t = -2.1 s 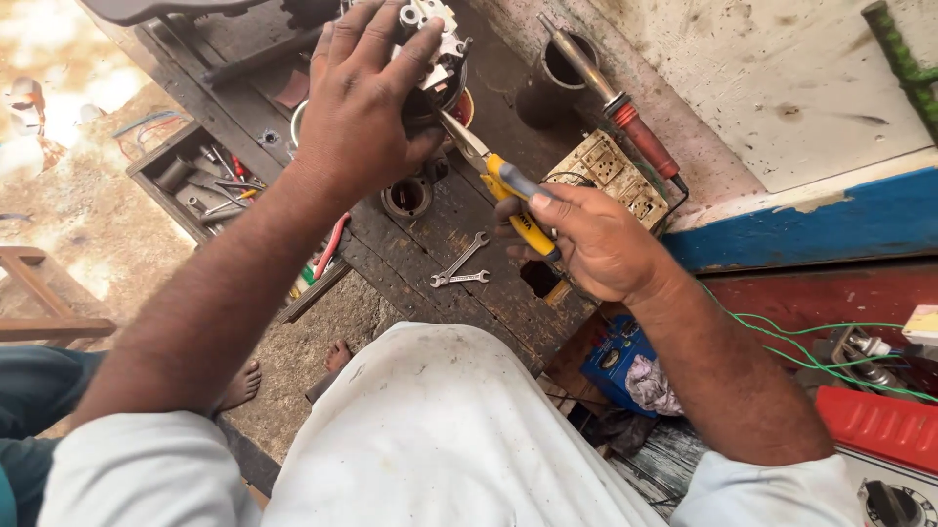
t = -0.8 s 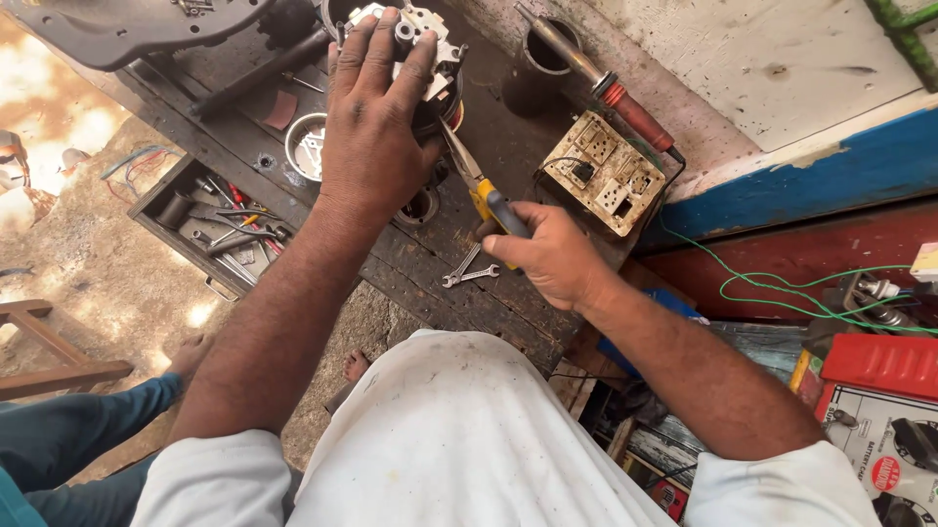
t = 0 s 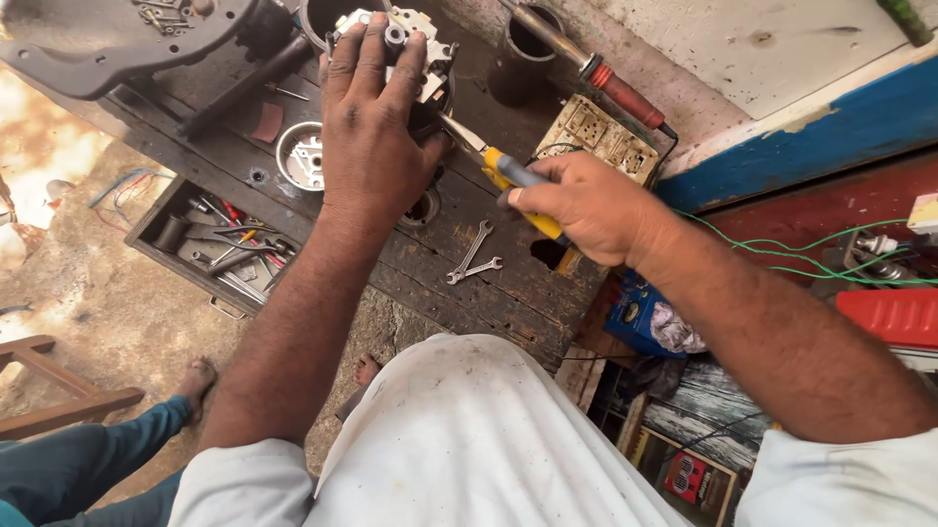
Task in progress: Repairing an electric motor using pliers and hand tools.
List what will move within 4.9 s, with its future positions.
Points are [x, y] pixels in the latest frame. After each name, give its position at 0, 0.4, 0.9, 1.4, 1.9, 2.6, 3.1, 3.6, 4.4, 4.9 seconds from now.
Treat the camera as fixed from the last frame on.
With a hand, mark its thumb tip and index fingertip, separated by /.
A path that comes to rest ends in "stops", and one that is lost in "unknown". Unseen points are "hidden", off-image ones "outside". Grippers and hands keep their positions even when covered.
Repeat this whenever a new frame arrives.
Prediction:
yellow-handled long-nose pliers: [497, 164] [491, 162] [492, 159] [494, 151] [507, 198] [495, 184] [495, 179] [500, 186] [495, 166] [502, 173]
black cylindrical electric motor with metal brush plate: [416, 88] [412, 84] [414, 84] [414, 86] [430, 101] [425, 95] [429, 97] [434, 105] [424, 113] [432, 115]
left hand: [440, 138]/[416, 38] [435, 131]/[423, 42] [436, 131]/[425, 41] [438, 130]/[425, 43] [451, 129]/[431, 50] [443, 134]/[420, 57] [448, 143]/[425, 60] [450, 146]/[431, 67] [455, 144]/[333, 81] [459, 144]/[353, 79]
right hand: [508, 205]/[507, 211] [504, 198]/[508, 209] [507, 199]/[529, 217] [513, 194]/[535, 212] [538, 224]/[510, 233] [530, 192]/[511, 214] [525, 193]/[508, 209] [525, 206]/[503, 215] [506, 207]/[511, 178] [511, 210]/[520, 202]

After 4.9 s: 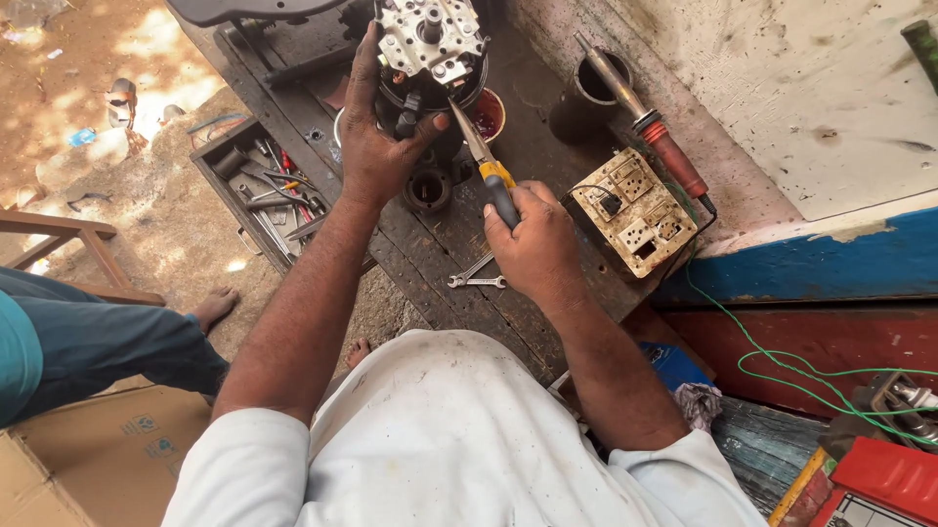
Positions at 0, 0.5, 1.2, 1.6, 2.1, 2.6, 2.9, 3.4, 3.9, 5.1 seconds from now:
yellow-handled long-nose pliers: [492, 171] [503, 183] [506, 58] [475, 29] [509, 53] [528, 88] [520, 147] [528, 166] [515, 168] [412, 40]
black cylindrical electric motor with metal brush plate: [429, 85] [432, 83] [426, 116] [426, 125] [426, 106] [398, 108] [407, 116] [414, 121] [415, 114] [417, 82]
left hand: [453, 125]/[369, 30] [451, 121]/[359, 29] [477, 208]/[367, 163] [426, 206]/[379, 152] [383, 178]/[390, 85] [338, 129]/[310, 96] [370, 109]/[358, 75] [368, 117]/[366, 94] [375, 104]/[367, 83] [336, 108]/outside
right hand: [489, 209]/[504, 207] [499, 227]/[508, 212] [513, 83]/[498, 80] [482, 63]/[461, 58] [502, 95]/[496, 91] [505, 130]/[509, 119] [506, 185]/[507, 172] [518, 202]/[515, 188] [507, 204]/[503, 194] [362, 77]/[383, 31]

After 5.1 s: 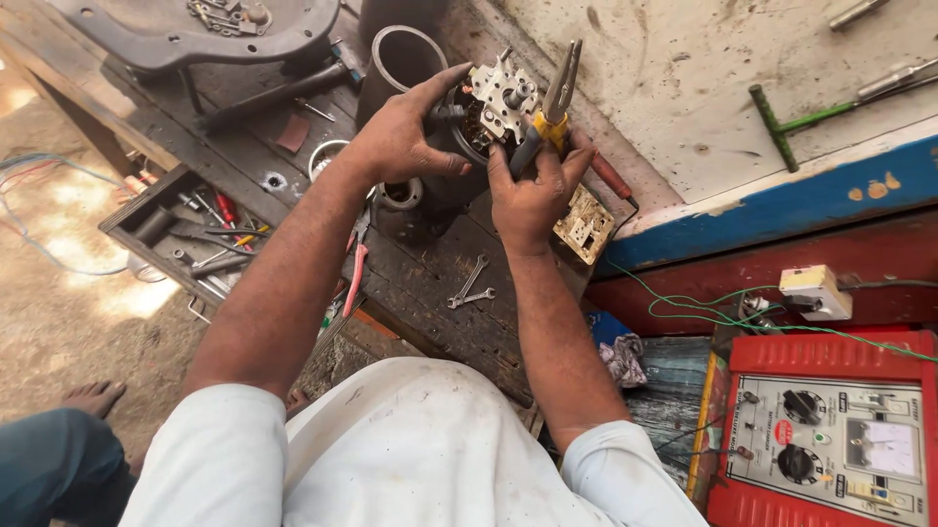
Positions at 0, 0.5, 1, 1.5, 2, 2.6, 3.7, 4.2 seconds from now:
yellow-handled long-nose pliers: [548, 127] [560, 129] [555, 124] [537, 260] [544, 249] [550, 241] [547, 240] [541, 235]
black cylindrical electric motor with metal brush plate: [469, 143] [476, 145] [469, 144] [459, 164] [459, 164] [459, 164] [463, 186] [465, 185]
left hand: [468, 173]/[469, 57] [449, 193]/[436, 64] [459, 195]/[442, 89] [550, 399]/[599, 351] [720, 460]/[736, 440] [486, 244]/[466, 223] [513, 222]/[487, 187] [508, 215]/[489, 185]
right hand: [491, 150]/[526, 121] [494, 147]/[535, 120] [490, 147]/[529, 119] [538, 299]/[524, 279] [561, 284]/[530, 277] [566, 274]/[544, 272] [557, 281]/[557, 259] [553, 276]/[551, 252]

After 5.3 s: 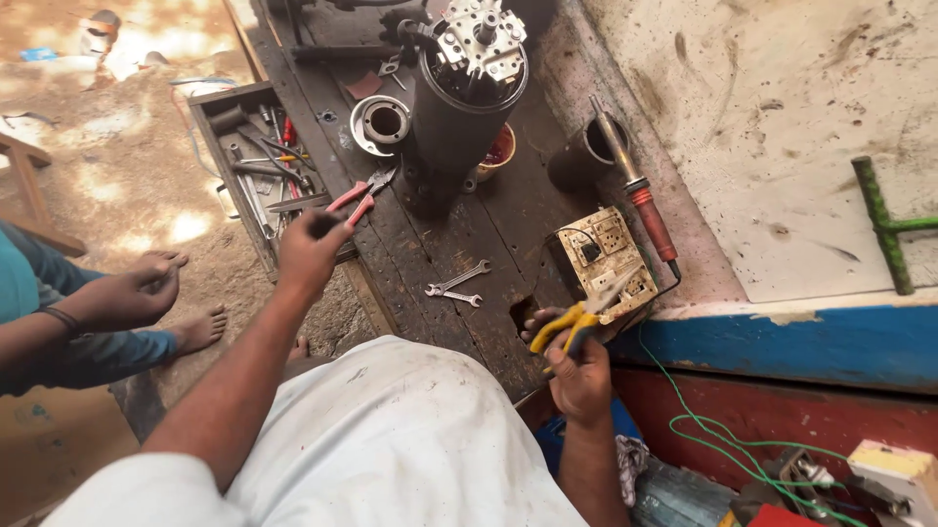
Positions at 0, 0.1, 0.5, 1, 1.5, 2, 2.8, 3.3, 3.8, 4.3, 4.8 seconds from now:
yellow-handled long-nose pliers: [582, 316] [568, 309] [514, 305] [486, 168] [506, 77] [505, 56] [460, 172] [452, 171] [476, 177] [503, 172] [510, 163]
black cylindrical electric motor with metal brush plate: [460, 105] [460, 105] [460, 105] [463, 105] [472, 100] [462, 96] [461, 96] [460, 97] [461, 108] [460, 115] [470, 124]
left hand: [347, 227]/[343, 219] [341, 227]/[338, 223] [333, 122]/[325, 108] [362, 137]/[362, 65] [391, 153]/[371, 94] [397, 183]/[370, 118] [383, 184]/[386, 145] [380, 186]/[382, 156] [406, 198]/[391, 169] [416, 206]/[404, 174] outside
right hand: [551, 352]/[550, 340] [547, 336]/[544, 322] [496, 331]/[488, 315] [465, 203]/[459, 196] [484, 123]/[475, 125] [490, 99]/[482, 102] [422, 197]/[432, 192] [413, 189]/[422, 187] [447, 183]/[456, 183] [470, 183]/[474, 181] [471, 180]/[481, 177]

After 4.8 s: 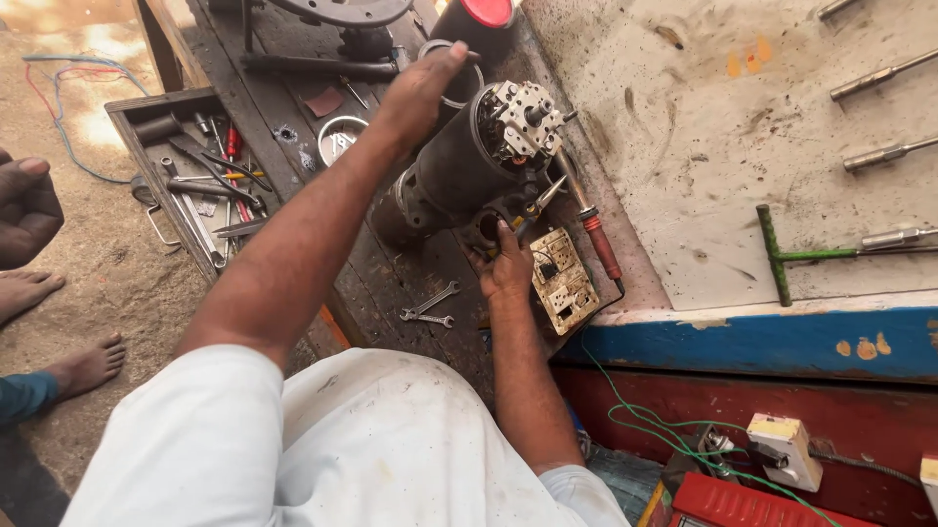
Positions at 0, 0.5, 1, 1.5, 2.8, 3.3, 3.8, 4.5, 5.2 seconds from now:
yellow-handled long-nose pliers: [533, 211] hidden hidden hidden [552, 154] [588, 196] [570, 201] [539, 253] [548, 218]
black cylindrical electric motor with metal brush plate: [472, 161] [473, 160] [475, 150] [481, 156] [488, 161] [475, 169] [483, 156] [525, 174] [498, 168]
left hand: [455, 48]/[475, 59] [459, 91]/[463, 128] [442, 85]/[463, 115] [447, 119]/[448, 118] [454, 151]/[442, 132] [492, 93]/[474, 127] [484, 105]/[473, 124] [514, 120]/[515, 95] [538, 146]/[494, 109]
right hand: [502, 226]/[503, 220] [507, 215]/[507, 208] [513, 188]/[512, 185] [519, 172]/[518, 171] [530, 161]/[523, 159] [560, 206]/[559, 187] [544, 218]/[543, 206] [535, 283]/[527, 276] [543, 253]/[550, 245]

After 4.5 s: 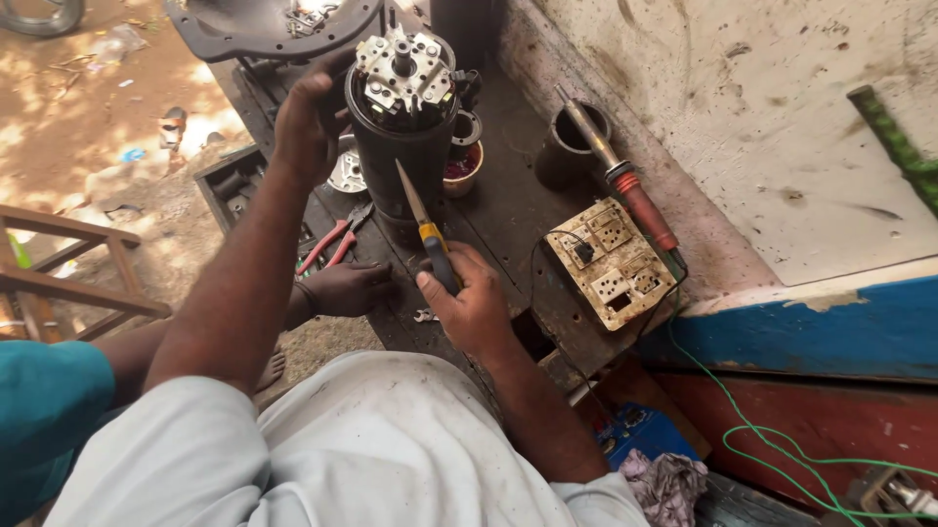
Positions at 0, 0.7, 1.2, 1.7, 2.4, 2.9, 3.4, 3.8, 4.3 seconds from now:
yellow-handled long-nose pliers: [429, 234] [434, 185] [433, 180] [474, 184] [501, 154] [500, 156] [497, 160] [497, 164] [501, 175]
left hand: [322, 78]/[358, 49] [418, 98]/[377, 77] [416, 99]/[377, 67] [407, 91]/[354, 59] [387, 112]/[372, 105] [397, 114]/[377, 96] stops
right hand: [421, 275]/[428, 267] [435, 232]/[457, 219] [429, 223]/[451, 212] [471, 230]/[489, 221] [488, 199]/[488, 187] [487, 201]/[485, 190] [485, 202]/[483, 190] [484, 206]/[482, 195] [488, 216]/[484, 202]

